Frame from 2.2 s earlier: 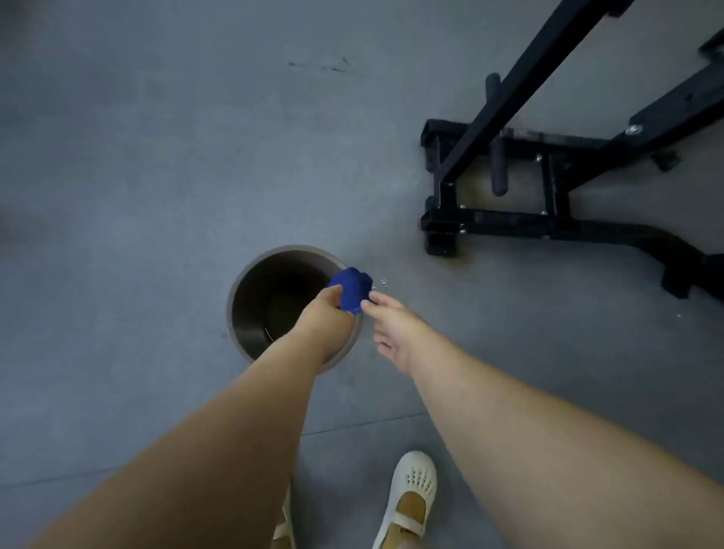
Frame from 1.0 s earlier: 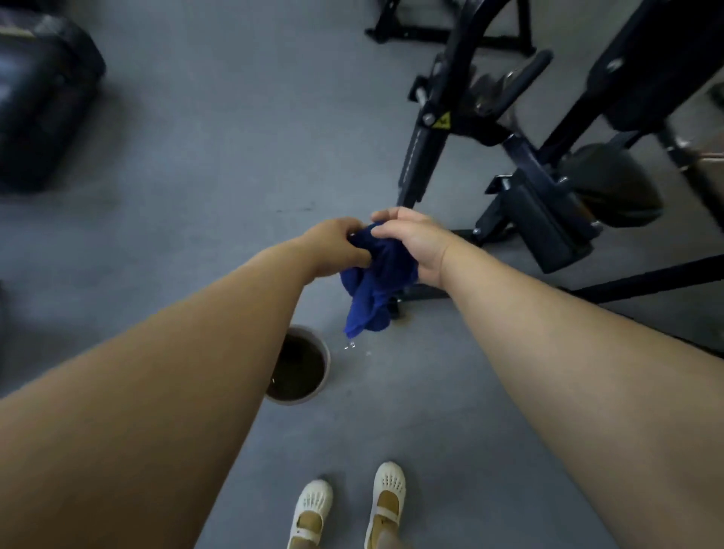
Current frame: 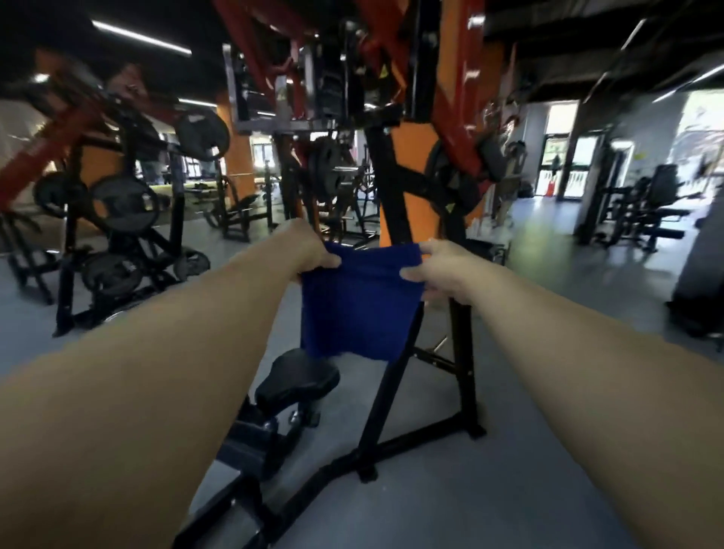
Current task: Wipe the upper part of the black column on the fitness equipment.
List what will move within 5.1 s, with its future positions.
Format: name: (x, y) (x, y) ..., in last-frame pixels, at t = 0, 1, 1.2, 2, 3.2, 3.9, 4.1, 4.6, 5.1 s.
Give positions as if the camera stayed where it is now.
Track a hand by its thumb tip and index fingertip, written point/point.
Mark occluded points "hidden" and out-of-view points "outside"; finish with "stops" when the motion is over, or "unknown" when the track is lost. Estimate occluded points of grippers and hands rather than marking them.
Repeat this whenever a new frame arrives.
blue rag: (361, 299) (460, 119) (468, 90) outside (448, 13) outside outside (441, 61) (429, 52)
left hand: (342, 261)/(320, 258) (429, 82)/(429, 88) (449, 44)/(452, 47) (430, 70)/outside (425, 79)/(428, 2) (425, 78)/(428, 1) (425, 79)/(427, 3) (425, 75)/(422, 20) (407, 61)/(418, 46)
right hand: (401, 273)/(398, 258) (480, 87)/(461, 99) (475, 65)/(461, 63) (446, 23)/outside (460, 18)/outside outside (441, 17)/outside (446, 73)/(441, 41) (432, 75)/(431, 51)

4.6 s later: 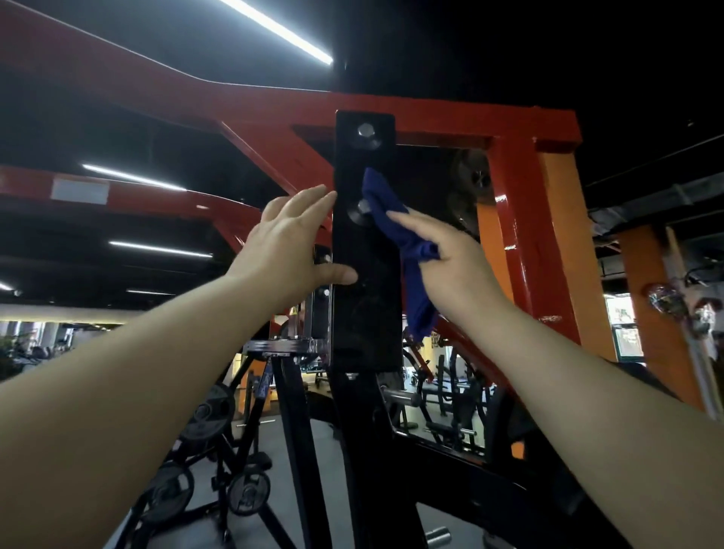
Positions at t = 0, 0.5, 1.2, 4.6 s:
blue rag: (407, 243) (367, 231) (325, 321) (399, 193)
left hand: (358, 273)/(335, 183) (300, 252)/(329, 224) (294, 264)/(309, 237) (367, 324)/(390, 234)
right hand: (427, 264)/(394, 210) (384, 270)/(374, 230) (363, 334)/(334, 318) (394, 215)/(398, 181)

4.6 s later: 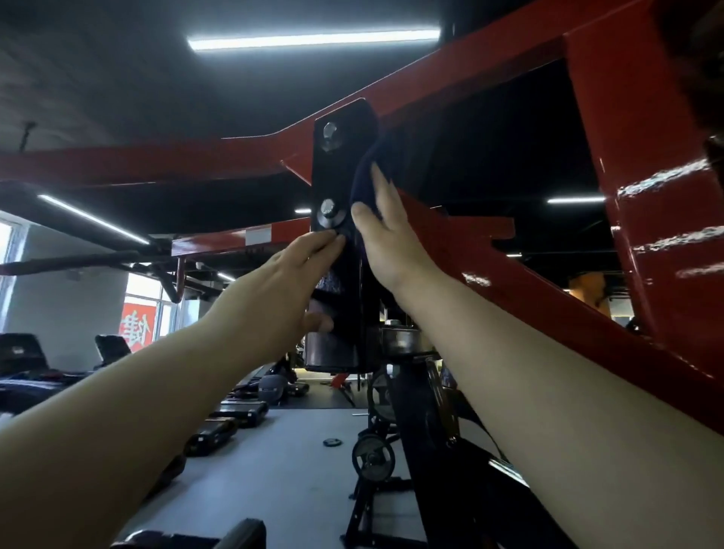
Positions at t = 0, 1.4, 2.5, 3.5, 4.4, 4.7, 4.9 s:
blue rag: (368, 179) (314, 269) (268, 235) (307, 181) (310, 187) (302, 216) (315, 222)
left hand: (333, 322)/(344, 228) (290, 306)/(297, 261) (258, 242)/(251, 224) (308, 191)/(301, 154) (314, 200)/(302, 158) (309, 235)/(294, 190) (316, 236)/(306, 195)
right hand: (360, 205)/(371, 166) (329, 321)/(318, 271) (262, 211)/(249, 211) (312, 265)/(304, 188) (311, 312)/(308, 190) (312, 318)/(315, 194) (315, 320)/(317, 206)

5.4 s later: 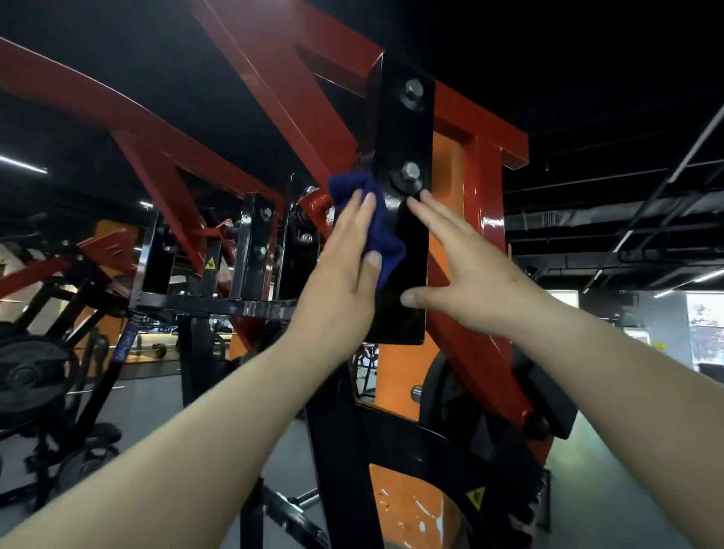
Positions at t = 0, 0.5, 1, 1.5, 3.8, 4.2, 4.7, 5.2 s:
blue rag: (366, 222) (352, 302) (389, 299) (405, 270) (412, 91) (422, 105) (470, 195) (503, 198)
left hand: (373, 251)/(372, 189) (341, 352)/(377, 301) (353, 340)/(412, 321) (418, 305)/(428, 265) (437, 69)/(423, 66) (440, 71)/(450, 87) (505, 154)/(511, 124) (536, 134)/(499, 147)
right hand: (399, 300)/(408, 193) (437, 318)/(430, 267) (466, 324)/(456, 291) (467, 330)/(462, 300) (486, 241)/(477, 225) (491, 218)/(484, 200) (510, 171)/(489, 166) (580, 150)/(486, 163)

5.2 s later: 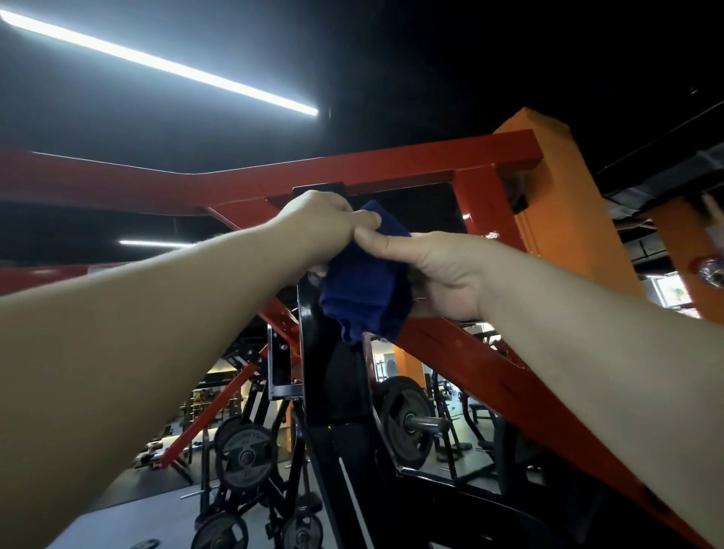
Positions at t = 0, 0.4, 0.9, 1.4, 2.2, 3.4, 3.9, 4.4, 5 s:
blue rag: (368, 280) (399, 281) (360, 226) (358, 229) (340, 358) (341, 420) (445, 458) (363, 470) (353, 434)
left hand: (380, 214)/(366, 231) (356, 235)/(340, 215) (327, 317)/(341, 225) (323, 317)/(334, 224) (323, 390)/(317, 351) (294, 370)/(312, 360) (357, 504)/(331, 455) (351, 540)/(343, 484) (336, 482)/(321, 431)
right hand: (356, 243)/(352, 254) (394, 254)/(398, 244) (358, 236)/(354, 201) (354, 232)/(351, 191) (369, 406)/(333, 367) (366, 437)/(342, 427) (483, 502)/(433, 457) (409, 510)/(364, 489) (388, 471)/(352, 442)

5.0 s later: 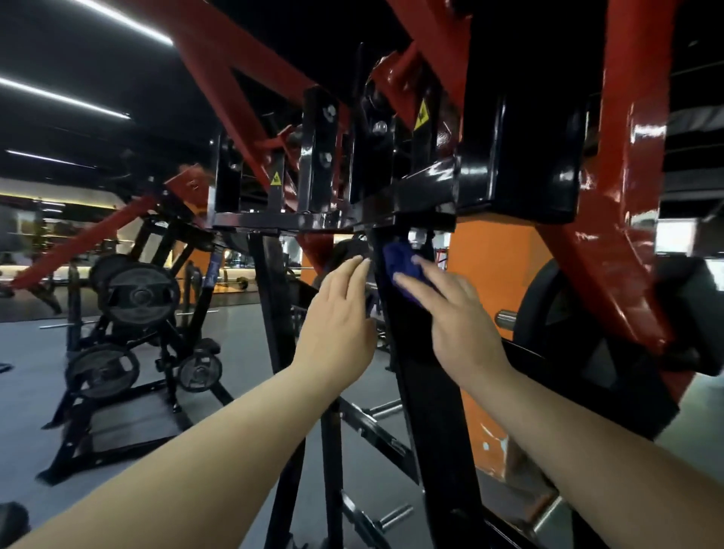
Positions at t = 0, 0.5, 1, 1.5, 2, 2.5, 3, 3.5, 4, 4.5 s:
blue rag: (403, 265) (429, 265) (397, 310) (423, 356) (481, 335) (486, 352) (442, 404) (430, 432) (448, 475) (453, 464)
left hand: (372, 314)/(364, 253) (395, 311)/(375, 241) (372, 326)/(381, 275) (395, 377)/(395, 311) (433, 380)/(438, 320) (438, 392)/(455, 341) (398, 413)/(413, 363) (391, 443)/(410, 409) (401, 484)/(419, 449) (410, 544)/(427, 497)
right hand: (440, 311)/(404, 273) (432, 296)/(417, 249) (418, 367)/(391, 323) (445, 403)/(419, 365) (478, 388)/(470, 333) (509, 415)/(483, 361) (469, 446)/(441, 417) (472, 467)/(430, 438) (488, 490)/(452, 480) (482, 484)/(454, 475)

